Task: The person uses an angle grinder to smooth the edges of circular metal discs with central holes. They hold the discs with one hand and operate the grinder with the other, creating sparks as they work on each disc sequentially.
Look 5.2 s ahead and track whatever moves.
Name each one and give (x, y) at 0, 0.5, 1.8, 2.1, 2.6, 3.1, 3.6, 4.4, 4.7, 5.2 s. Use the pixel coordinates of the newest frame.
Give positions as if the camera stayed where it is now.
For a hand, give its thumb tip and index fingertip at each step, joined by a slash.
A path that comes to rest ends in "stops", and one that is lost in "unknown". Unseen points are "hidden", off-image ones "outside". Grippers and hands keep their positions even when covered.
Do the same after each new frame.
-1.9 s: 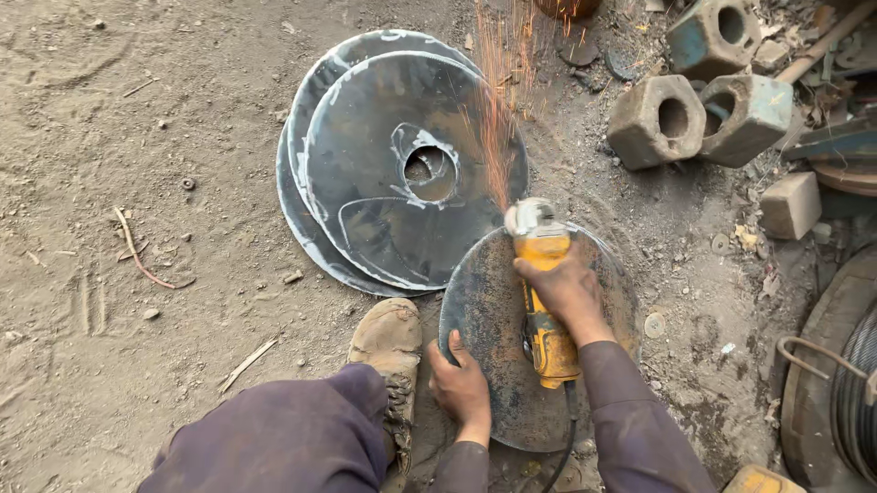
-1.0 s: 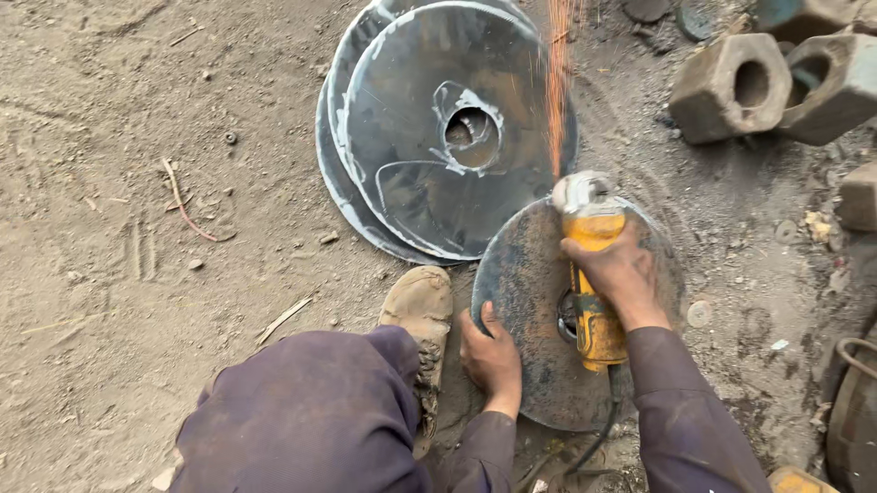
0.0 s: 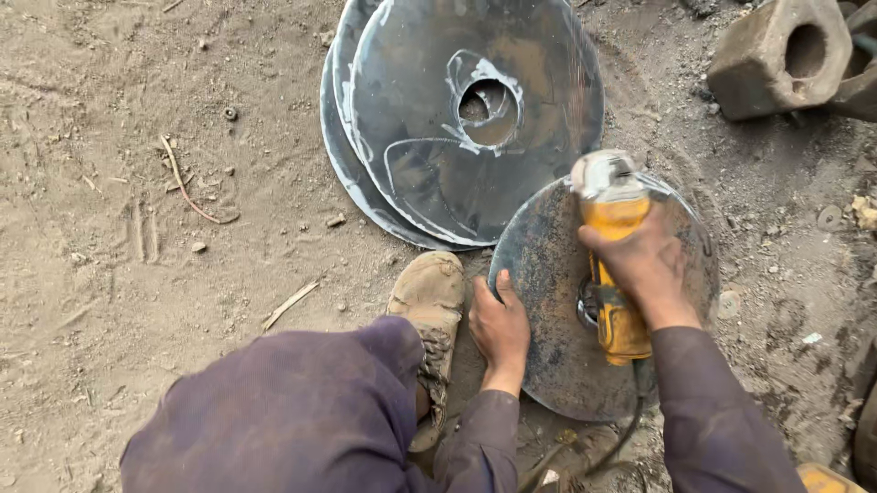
yellow angle grinder: (617, 256) (597, 258) (555, 278) (550, 279) (545, 276) (678, 291) (840, 417) outside outside outside
rusty metal disc with central hole: (602, 299) (595, 289) (590, 286) (590, 282) (589, 277) (600, 279) (637, 288) (679, 351) (666, 407) (651, 428)
left hand: (502, 239)/(492, 261) (512, 244)/(479, 254) (481, 279)/(468, 282) (479, 277)/(472, 282) (480, 279)/(474, 284) (484, 265)/(486, 279) (582, 209)/(543, 219) (622, 358)/(574, 333) (622, 421)/(584, 393) (561, 410)/(531, 374)
right hand: (578, 229)/(642, 195) (561, 242)/(625, 198) (533, 286)/(584, 230) (525, 290)/(572, 244) (522, 288)/(568, 233) (665, 254)/(697, 241) outside/(856, 359) outside outside outside

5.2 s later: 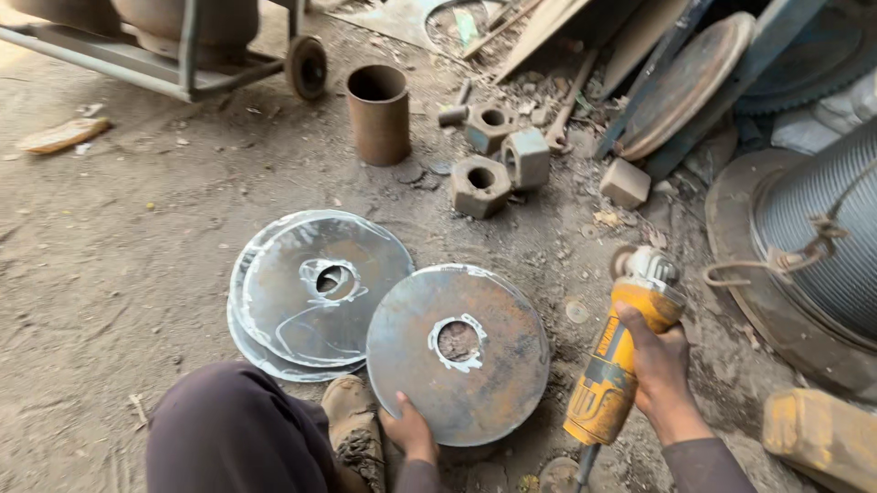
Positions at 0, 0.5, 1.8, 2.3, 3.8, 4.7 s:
yellow angle grinder: (623, 345) (616, 327) (599, 323) (539, 349) (508, 312) (496, 295)
rusty metal disc with central hole: (458, 349) (460, 324) (441, 340) (424, 327) (408, 313) (411, 311)
left hand: (385, 357)/(377, 359) (388, 332)/(345, 361) (364, 378)/(378, 387) (355, 362)/(366, 386) (351, 345)/(360, 369) (356, 342)/(366, 363)
right hand: (620, 307)/(628, 299) (616, 290)/(626, 288) (601, 288)/(609, 287) (510, 313)/(525, 313) (483, 285)/(498, 289) (469, 269)/(478, 273)

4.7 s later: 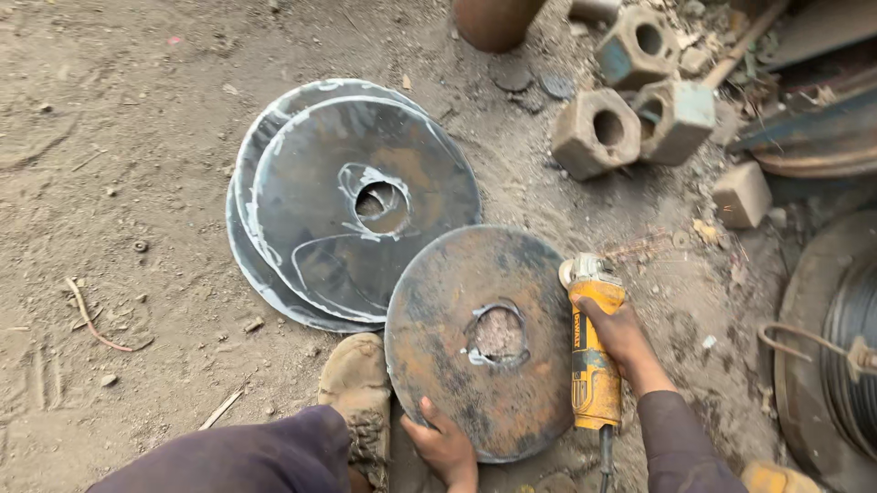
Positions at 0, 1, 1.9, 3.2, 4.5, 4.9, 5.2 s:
yellow angle grinder: (593, 340) (606, 358) (577, 346) (541, 295) (529, 291) (476, 295) (487, 297)
rusty metal disc with central hole: (491, 340) (486, 342) (473, 346) (449, 334) (466, 332) stops
left hand: (410, 368)/(407, 381) (401, 375)/(396, 385) (388, 383)/(381, 392) (369, 361)/(362, 382) (387, 363)/(389, 375) stops
right hand: (572, 292)/(572, 292) (582, 312)/(585, 310) (556, 292)/(566, 290) (516, 250)/(530, 254) (500, 262)/(532, 250) (443, 281)/(494, 250) (452, 283)/(501, 249)

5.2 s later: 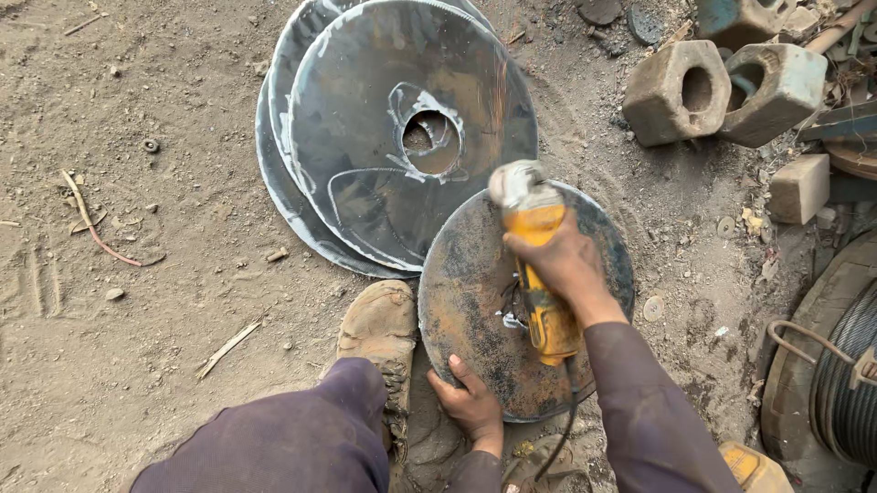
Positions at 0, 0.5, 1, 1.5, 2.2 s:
yellow angle grinder: (539, 260) (527, 260) (534, 261) (519, 260) (718, 378)
rusty metal disc with central hole: (526, 301) (527, 304) (529, 303) (529, 301) (552, 334)
left hand: (438, 326)/(432, 332) (438, 330)/(430, 334) (440, 326)/(426, 332) (443, 327)/(432, 337) (475, 286)/(434, 297)
right hand: (505, 241)/(561, 211) (493, 244)/(549, 213) (500, 240)/(557, 213) (489, 241)/(543, 207) (755, 342)/(726, 335)

